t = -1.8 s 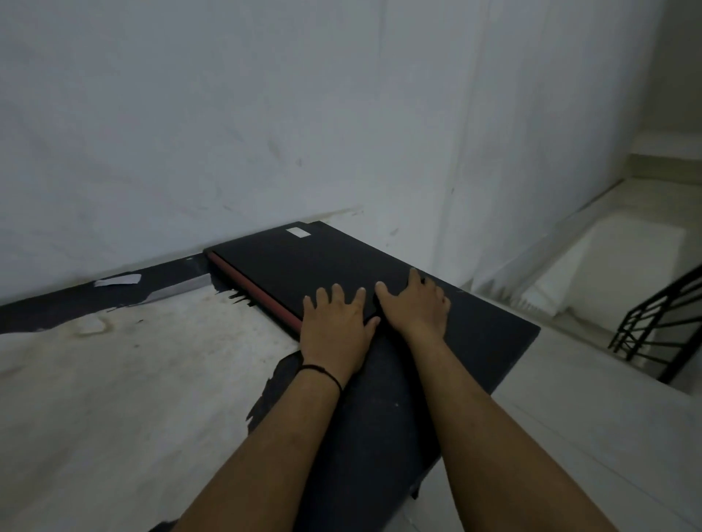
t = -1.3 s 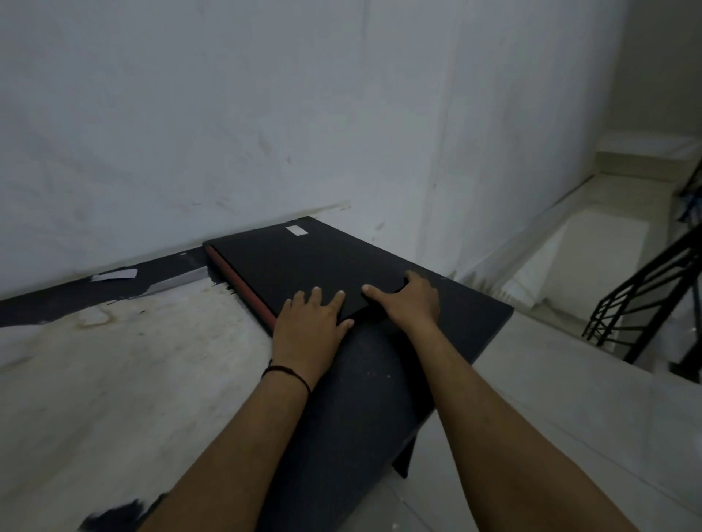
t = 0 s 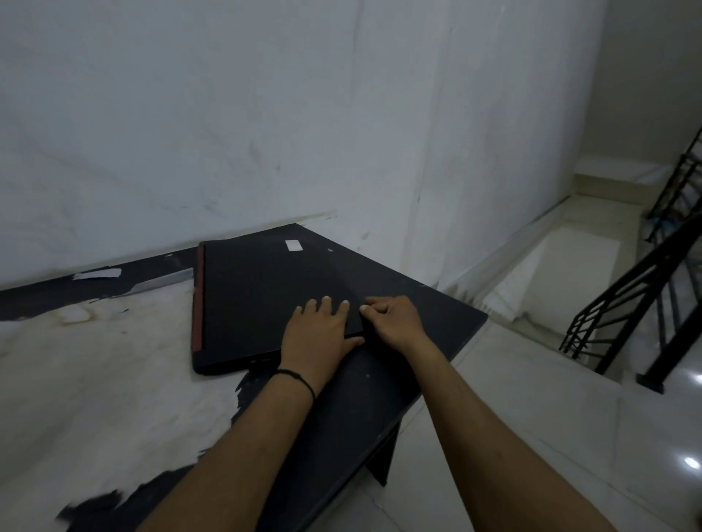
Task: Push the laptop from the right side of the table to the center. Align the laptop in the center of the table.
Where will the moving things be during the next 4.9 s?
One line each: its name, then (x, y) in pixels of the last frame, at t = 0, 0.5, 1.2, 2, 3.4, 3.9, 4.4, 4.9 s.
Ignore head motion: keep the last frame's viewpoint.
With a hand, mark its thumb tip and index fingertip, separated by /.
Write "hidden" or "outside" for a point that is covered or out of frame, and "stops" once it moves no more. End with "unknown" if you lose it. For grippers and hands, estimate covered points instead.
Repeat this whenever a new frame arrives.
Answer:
black laptop with red hinge and white sticker: (274, 290) (243, 302) (235, 305) (205, 324) (199, 367) (199, 363) (202, 364) (211, 360)
left hand: (362, 335)/(344, 294) (334, 361)/(305, 333) (330, 346)/(299, 302) (318, 325)/(295, 295) (289, 372)/(291, 329) (290, 401)/(282, 362) (298, 380)/(291, 341) (218, 420)/(220, 347)
right hand: (360, 308)/(356, 317) (335, 320)/(336, 334) (320, 301)/(318, 311) (310, 272)/(324, 282) (384, 309)/(377, 302) (364, 339)/(359, 305) (325, 355)/(309, 319) (333, 369)/(301, 322)

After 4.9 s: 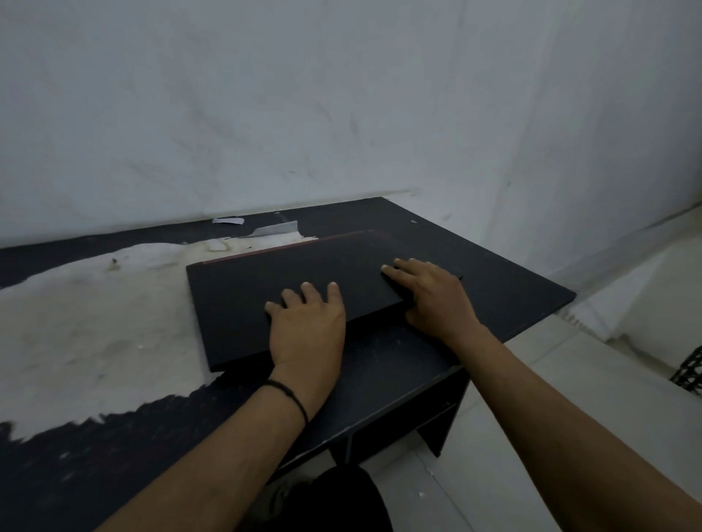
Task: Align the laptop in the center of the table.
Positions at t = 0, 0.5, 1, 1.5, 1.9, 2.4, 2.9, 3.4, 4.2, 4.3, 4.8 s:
black laptop with red hinge and white sticker: (318, 284) (236, 291) (29, 333) (33, 356) (17, 372) (13, 380) (32, 366) (24, 376) outside stops
left hand: (321, 329)/(327, 273) (193, 362)/(214, 298) outside outside (32, 464)/(1, 393) (26, 465)/outside outside outside outside outside outside
right hand: (412, 314)/(388, 269) (345, 319)/(314, 283) (193, 351)/(155, 318) (159, 398)/(151, 345) (116, 421)/(159, 352) (101, 433)/(159, 358) (183, 353)/(240, 319) (211, 336)/(235, 316) (237, 393)/(263, 370) (239, 390)/(263, 370) (248, 393)/(260, 372)

